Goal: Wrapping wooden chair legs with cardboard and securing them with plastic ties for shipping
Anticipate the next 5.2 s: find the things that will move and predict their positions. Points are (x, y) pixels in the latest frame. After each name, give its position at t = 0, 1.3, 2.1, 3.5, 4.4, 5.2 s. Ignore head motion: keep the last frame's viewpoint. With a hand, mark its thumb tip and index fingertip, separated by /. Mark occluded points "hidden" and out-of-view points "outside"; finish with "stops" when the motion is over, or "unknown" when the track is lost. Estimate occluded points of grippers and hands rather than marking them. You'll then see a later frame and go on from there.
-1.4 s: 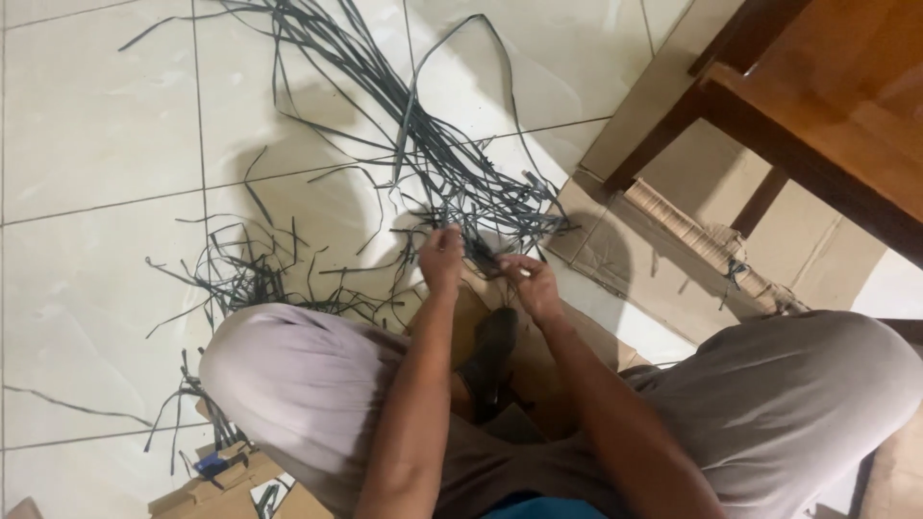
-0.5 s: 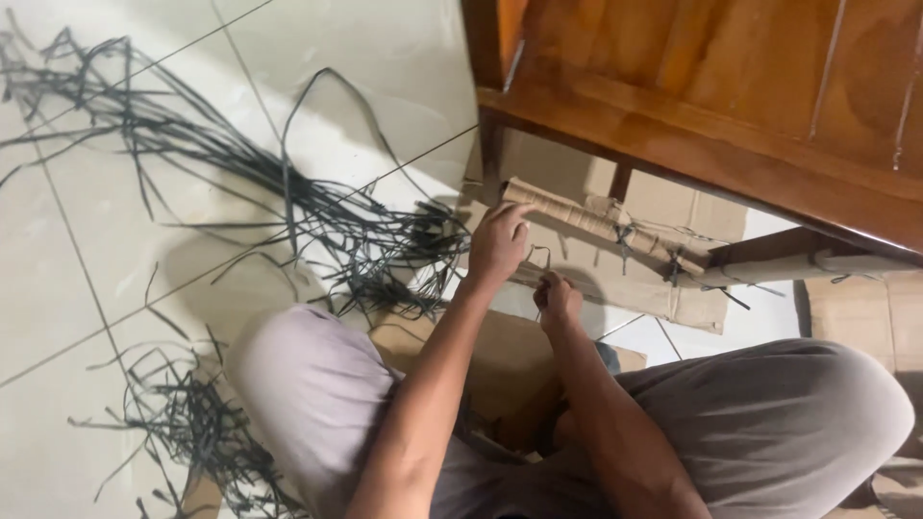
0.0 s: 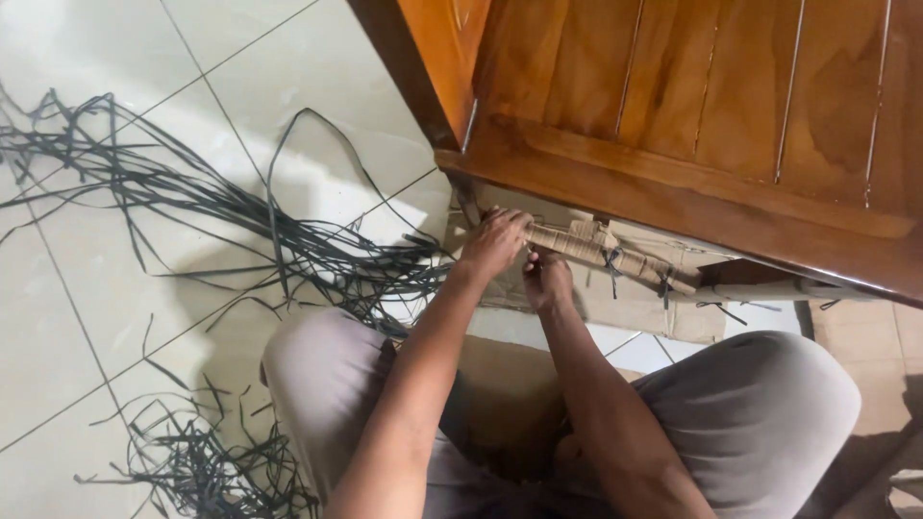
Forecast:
left hand: (520, 236)/(529, 223) (536, 214)/(529, 214) (521, 251)/(518, 259) (525, 245)/(518, 248) (531, 238)/(533, 240) (527, 242)/(526, 239)
right hand: (539, 253)/(539, 245) (522, 250)/(527, 260) (519, 262)/(517, 273) (530, 247)/(527, 247) (534, 241)/(530, 252) (531, 249)/(525, 251)

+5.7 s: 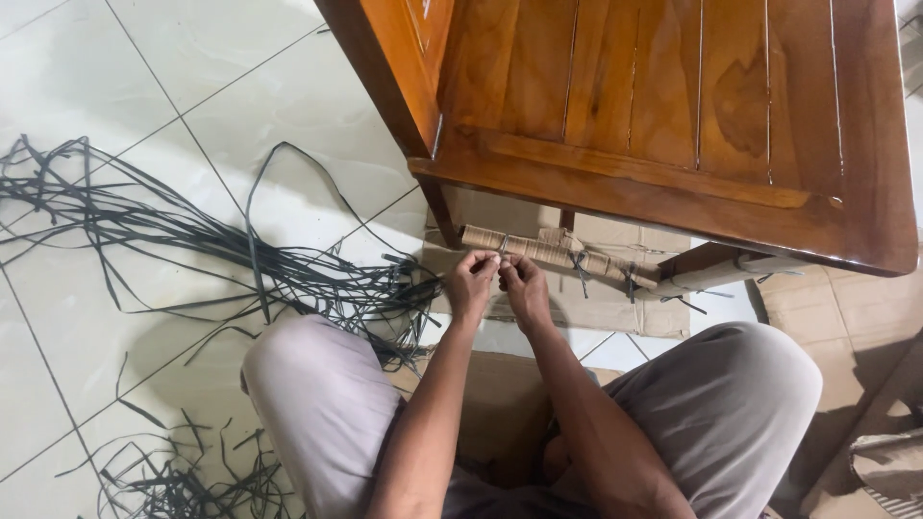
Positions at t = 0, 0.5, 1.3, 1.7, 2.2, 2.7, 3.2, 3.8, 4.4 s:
left hand: (496, 260)/(495, 256) (492, 247)/(492, 248) (499, 242)/(497, 244) (496, 240)/(498, 246) (500, 236)/(500, 239) (500, 255)/(497, 233) (505, 254)/(495, 234) (507, 257)/(504, 241) (508, 257)/(510, 253)
right hand: (505, 264)/(503, 269) (503, 271)/(509, 274) (509, 289)/(506, 273) (512, 283)/(509, 279) (511, 287)/(506, 277) (507, 284)/(501, 282) (514, 286)/(507, 267) (507, 269)/(512, 266) (513, 261)/(512, 261)

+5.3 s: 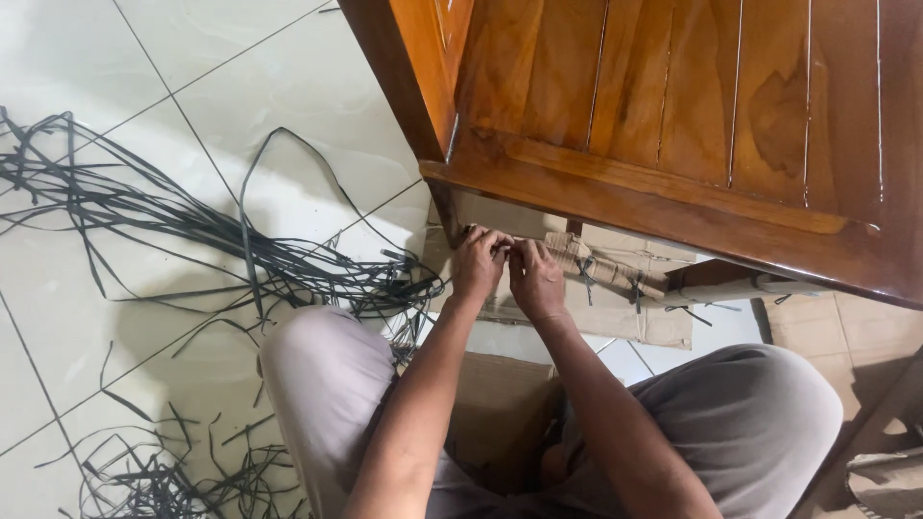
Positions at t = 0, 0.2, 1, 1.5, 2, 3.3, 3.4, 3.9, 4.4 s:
left hand: (505, 248)/(508, 246) (506, 248)/(507, 247) (501, 249)/(503, 246) (504, 253)/(497, 250) (502, 257)/(500, 253) (498, 242)/(500, 240) (498, 242)/(500, 240) (498, 240)/(497, 239) (511, 227)/(511, 223)
right hand: (516, 254)/(516, 253) (514, 248)/(521, 245) (512, 255)/(509, 254) (512, 257)/(512, 251) (512, 258)/(510, 252) (508, 265)/(511, 266) (508, 267)/(512, 266) (518, 284)/(520, 284) (617, 237)/(615, 234)

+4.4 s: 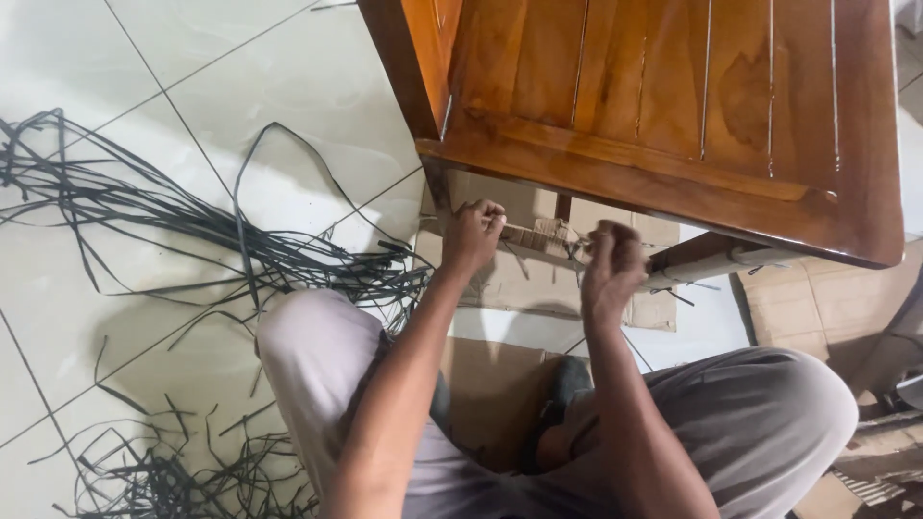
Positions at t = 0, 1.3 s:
short black plastic tie: (500, 234) (521, 226)
varnished wooden chair: (633, 101) (652, 57)
left hand: (501, 221)/(501, 217) (475, 186)/(461, 169)
right hand: (604, 226)/(602, 224) (738, 242)/(804, 238)

